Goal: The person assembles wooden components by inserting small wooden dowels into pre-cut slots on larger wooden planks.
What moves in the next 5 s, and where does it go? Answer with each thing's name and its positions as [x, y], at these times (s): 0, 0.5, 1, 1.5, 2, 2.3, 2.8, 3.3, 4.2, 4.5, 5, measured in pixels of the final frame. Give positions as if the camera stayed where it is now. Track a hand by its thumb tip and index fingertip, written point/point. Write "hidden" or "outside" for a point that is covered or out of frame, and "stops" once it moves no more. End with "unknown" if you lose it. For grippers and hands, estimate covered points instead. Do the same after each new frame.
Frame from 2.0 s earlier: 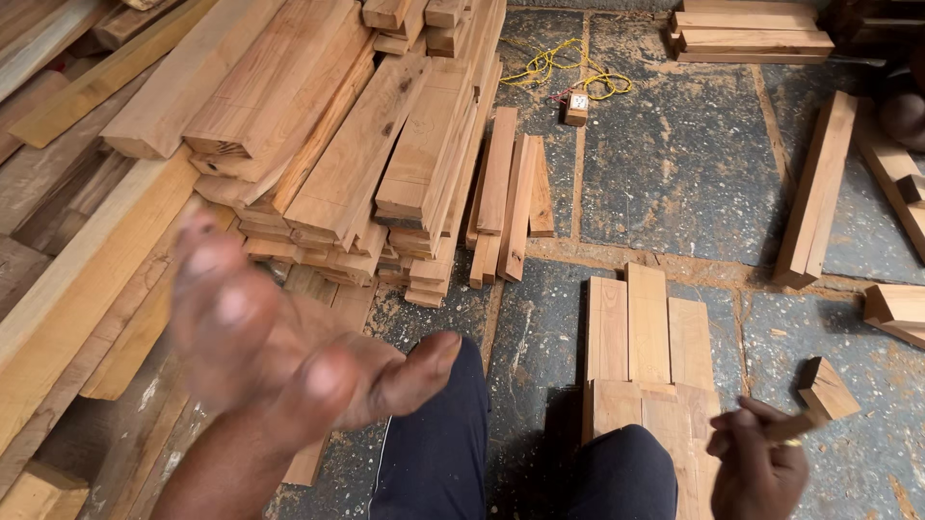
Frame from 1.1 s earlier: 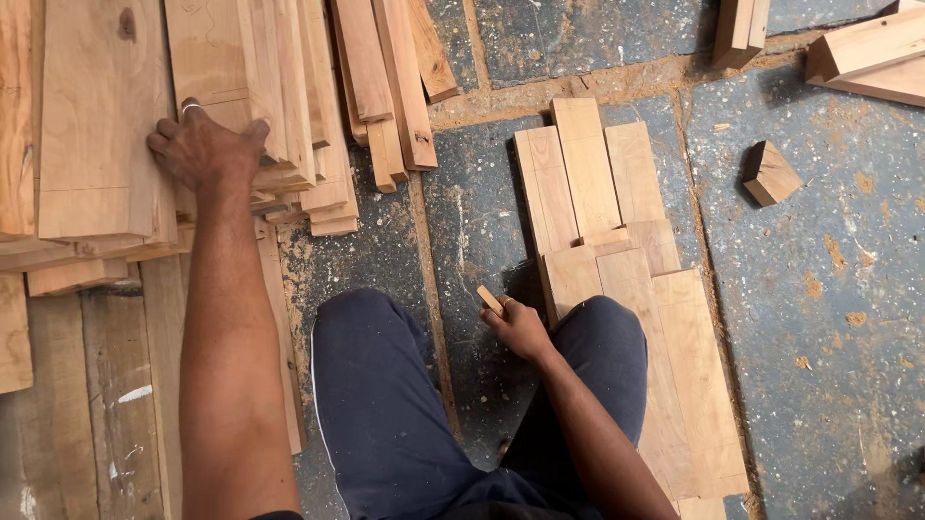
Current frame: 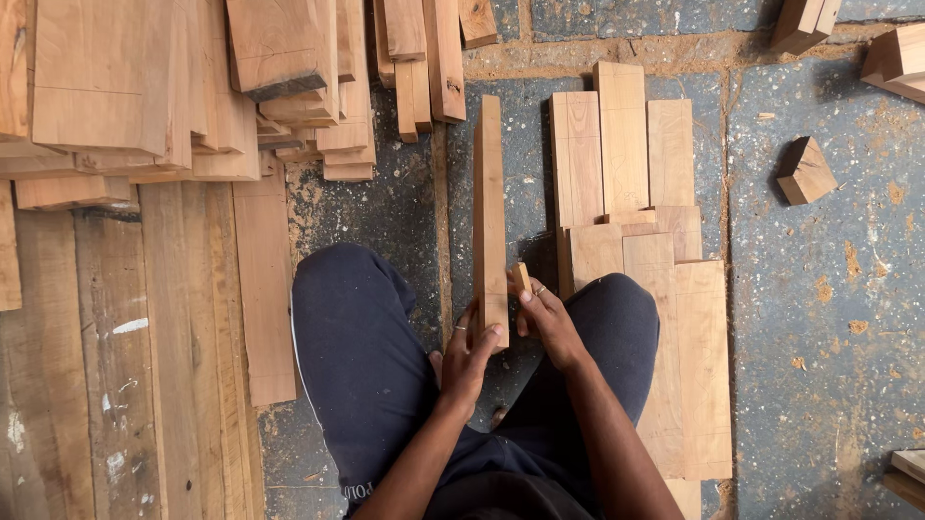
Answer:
small wooden marking stick: [523, 280] [508, 282] [537, 280] [464, 297] [459, 295] [458, 304] [472, 251] [477, 247] [543, 161] [490, 199] [493, 192]
pale wooden plank with pencil lines: [491, 217] [472, 228] [487, 213] [488, 225] [485, 231] [488, 231] [490, 234] [495, 231] [480, 249] [498, 271] [499, 268]
left hand: [500, 328]/[477, 298] [491, 312]/[487, 296] [505, 318]/[468, 265] [503, 325]/[469, 273] [500, 323]/[469, 275] [497, 323]/[468, 275] [496, 330]/[471, 277] [498, 330]/[474, 277] [483, 268]/[471, 253] [515, 253]/[489, 227] [518, 245]/[496, 230]
right hand: [519, 293]/[510, 277] [502, 294]/[489, 299] [548, 298]/[545, 281] [490, 309]/[486, 291] [480, 307]/[478, 289] [481, 314]/[480, 295] [494, 260]/[491, 246] [498, 256]/[496, 241] [554, 179]/[549, 177] [505, 198]/[509, 199] [477, 194]/[505, 196]

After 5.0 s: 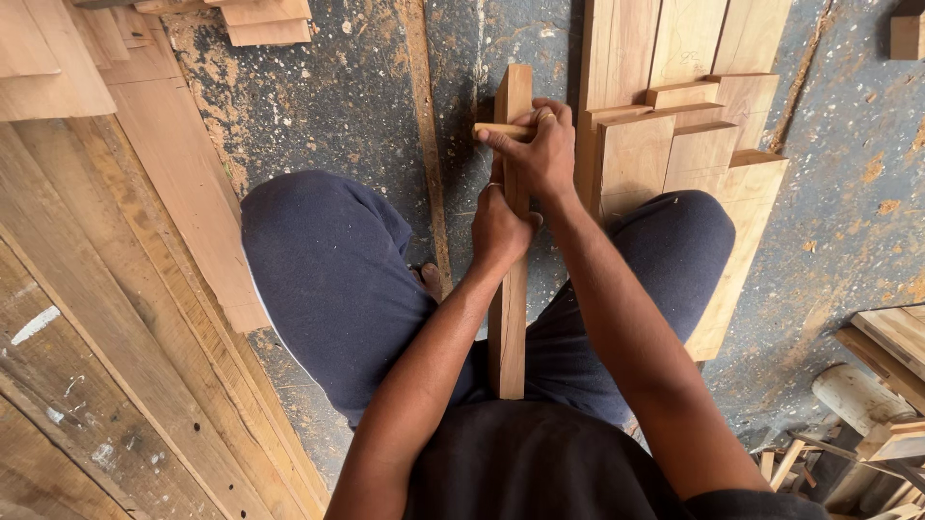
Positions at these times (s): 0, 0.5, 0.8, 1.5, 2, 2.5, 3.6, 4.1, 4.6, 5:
small wooden marking stick: [503, 131] [506, 62] [499, 150] [579, 124] [693, 288] [574, 312] [516, 376] [518, 233] [515, 273] [510, 223]
pale wooden plank with pencil lines: [512, 246] [512, 222] [507, 224] [501, 238] [651, 206] [541, 193] [522, 223] [525, 213] [523, 222] [517, 253]
left hand: [537, 214]/[505, 184] [532, 214]/[489, 152] [534, 208]/[497, 163] [524, 173]/[484, 173] [625, 245]/[636, 135] [502, 268]/[501, 252] [502, 295]/[533, 313] [501, 288]/[525, 307] [498, 290]/[522, 304] [495, 318]/[497, 308]
right hand: [481, 140]/[519, 134] [487, 69]/[531, 54] [480, 147]/[517, 132] [586, 140]/[594, 123] [719, 299]/[635, 287] [590, 309]/[543, 318] [494, 387]/[531, 363] [497, 248]/[540, 237] [494, 285]/[535, 273] [485, 232]/[524, 222]

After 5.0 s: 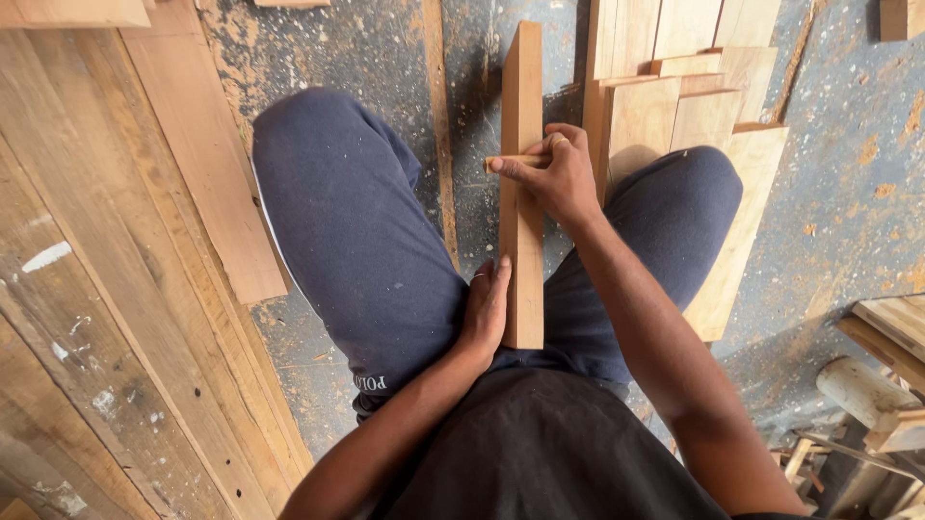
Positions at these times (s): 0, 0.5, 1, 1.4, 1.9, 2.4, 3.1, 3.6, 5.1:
small wooden marking stick: [516, 162] [503, 82] [502, 64] [500, 57] outside [660, 335] [754, 471] [698, 411] [855, 274]
pale wooden plank with pencil lines: [523, 195] [511, 213] [512, 203] [511, 197] [512, 199] [497, 191] [832, 267] [745, 282] [759, 215]
left hand: [503, 256]/[505, 257] [541, 161]/[498, 131] [533, 139]/[496, 99] [535, 138]/[498, 92] [530, 148]/[488, 94] [523, 165]/[497, 153] [858, 347]/[815, 256] [589, 248]/[572, 200] [264, 250]/[243, 243]
right hand: [491, 167]/[530, 164] [481, 86]/[520, 86] [475, 66]/[518, 65] [477, 54]/[518, 50] outside/[528, 11] [657, 279]/[644, 282] [787, 442]/[762, 429] [734, 399]/[719, 396] [890, 288]/[873, 248]

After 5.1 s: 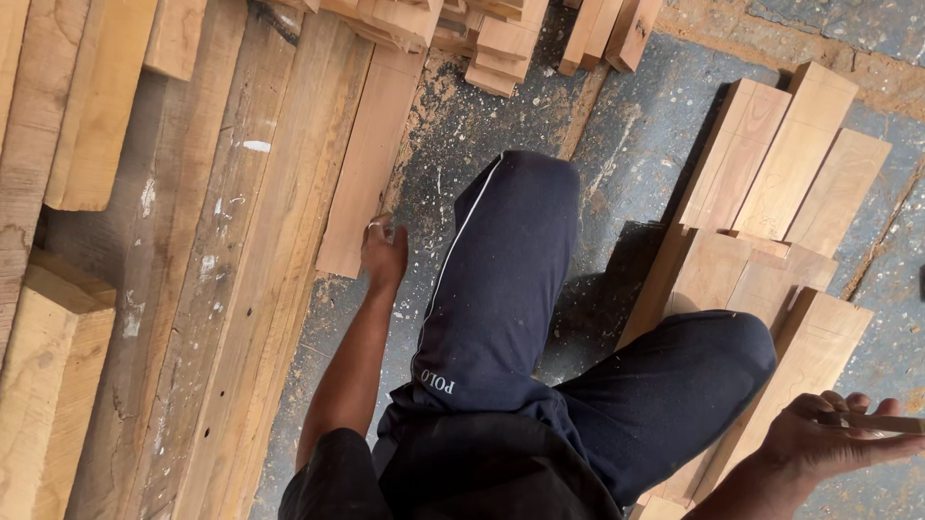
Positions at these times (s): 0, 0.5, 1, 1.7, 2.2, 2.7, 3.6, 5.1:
small wooden marking stick: [874, 423] [596, 107] [585, 157] [566, 242] hidden hidden [533, 348] [502, 366]
reddish wooden plank with a dark end: hidden outside [495, 0] [501, 209] hidden hidden [529, 273] [537, 319]
left hand: [400, 228]/[386, 219] [301, 373]/[282, 394] [318, 320]/[291, 327] [469, 341]/[462, 285] [539, 347]/[545, 313] [395, 355]/[353, 326] [465, 390]/[458, 331] [525, 389]/[508, 334]
right hand: [906, 436]/[890, 408] [581, 106]/[581, 126] outside/[530, 12] [530, 245]/[531, 233] [524, 368]/[530, 345] [537, 354]/[540, 334] [512, 351]/[502, 331] [495, 373]/[514, 369]

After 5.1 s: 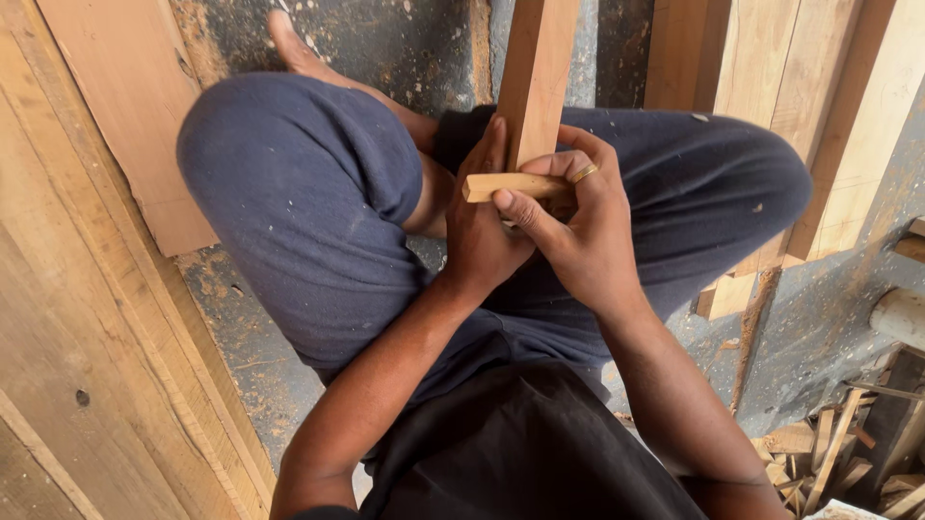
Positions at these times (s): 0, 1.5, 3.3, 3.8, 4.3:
small wooden marking stick: [513, 186] [527, 171] outside [602, 49] [639, 192]
reddish wooden plank with a dark end: [536, 75] [546, 55] [521, 114] [521, 103] [467, 119]
left hand: [556, 210]/[495, 131] [555, 183]/[508, 106] [562, 42]/outside [553, 47]/outside outside
right hand: [509, 204]/[534, 184] [490, 185]/[547, 148] outside outside [654, 202]/[636, 173]

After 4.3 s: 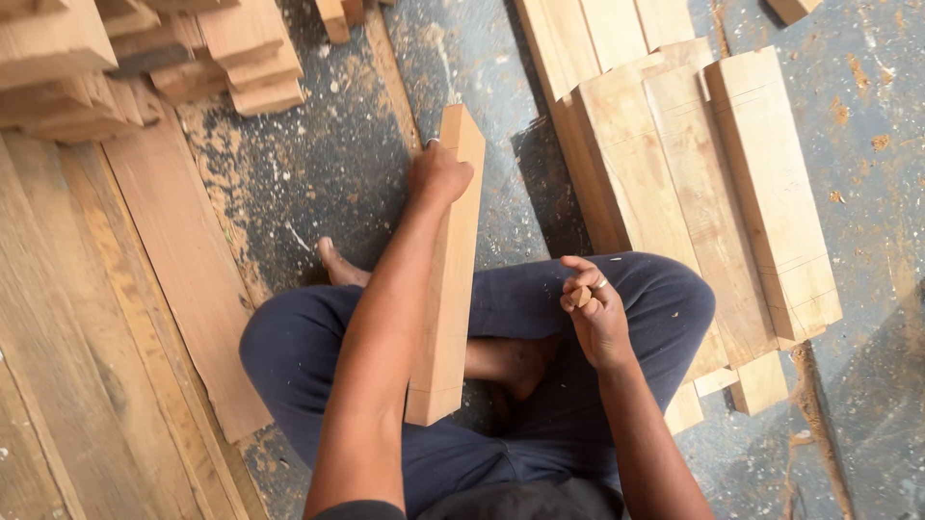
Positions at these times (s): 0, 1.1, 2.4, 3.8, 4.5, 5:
small wooden marking stick: [581, 298] [524, 284] [478, 241] [483, 189] [479, 189] hidden
reddish wooden plank with a dark end: [449, 267] [473, 200] [487, 214] [474, 273] [489, 282] [480, 275]
left hand: [468, 162]/[440, 148] [490, 302]/[456, 267] [514, 292]/[471, 258] [504, 408]/[448, 365] [518, 251]/[475, 206] [504, 246]/[460, 183]
right hand: [591, 304]/[578, 282] [512, 289]/[526, 281] [452, 259]/[498, 219] [463, 195]/[493, 191] [451, 193]/[493, 181] unknown

